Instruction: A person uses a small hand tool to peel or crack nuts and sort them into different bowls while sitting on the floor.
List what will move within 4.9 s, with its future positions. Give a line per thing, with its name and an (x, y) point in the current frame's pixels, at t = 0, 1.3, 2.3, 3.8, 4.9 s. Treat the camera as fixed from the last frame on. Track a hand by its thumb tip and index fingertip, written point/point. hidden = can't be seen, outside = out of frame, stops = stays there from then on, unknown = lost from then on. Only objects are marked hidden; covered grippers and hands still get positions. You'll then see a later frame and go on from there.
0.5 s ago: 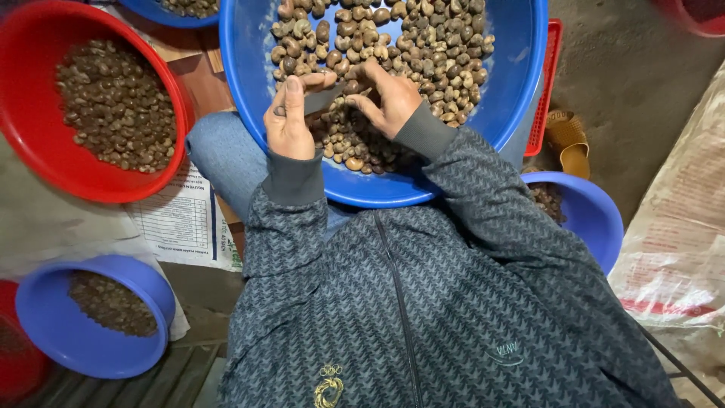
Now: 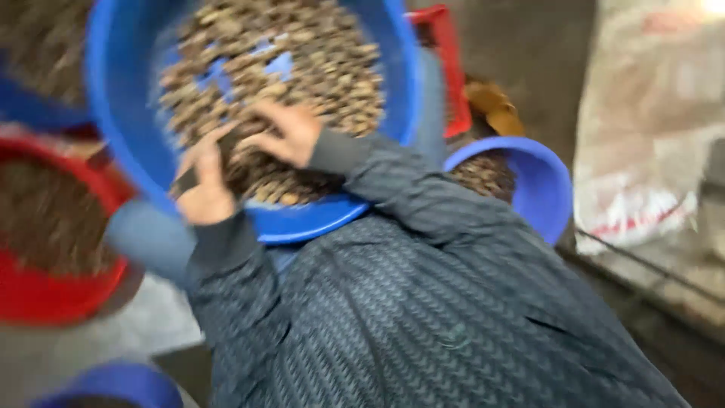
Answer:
small dark knife blade: (210, 159) (187, 134) (114, 107) (147, 105) (151, 110)
brown cashew nut: hidden hidden hidden (218, 60) (212, 77)
left hand: (221, 137)/(228, 129) (172, 143)/(174, 125) (130, 90)/(130, 68) (169, 93)/(168, 77) (170, 98)/(175, 85)
right hand: (247, 142)/(249, 112) (517, 157)/(528, 156) (233, 29)/(206, 2) (216, 65)/(213, 45) (211, 81)/(200, 63)

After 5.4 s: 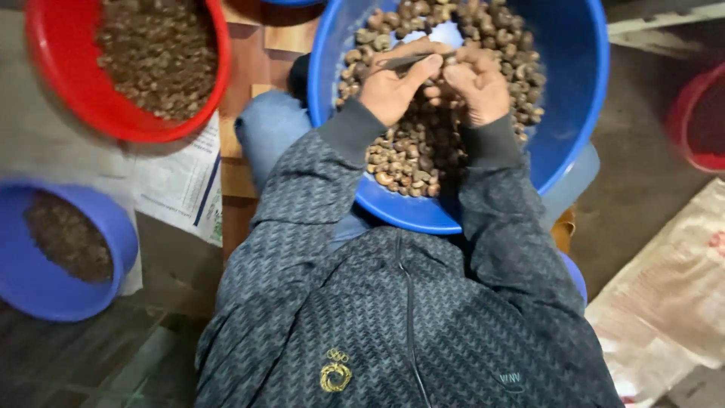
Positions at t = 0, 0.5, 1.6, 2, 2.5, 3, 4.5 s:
small dark knife blade: (410, 60) (408, 56) (426, 57) (425, 61) (421, 63) (430, 66) (423, 55)
left hand: (435, 64)/(443, 51) (437, 60)/(448, 47) (448, 60)/(452, 61) (450, 68)/(459, 59) (439, 65)/(449, 59) (453, 72)/(462, 63) (447, 58)/(452, 47)
right hand: (453, 74)/(456, 58) (458, 71)/(458, 51) (577, 246)/(577, 247) (619, 239)/(646, 243) (468, 89)/(473, 64) (462, 83)/(469, 66) (579, 251)/(583, 257)

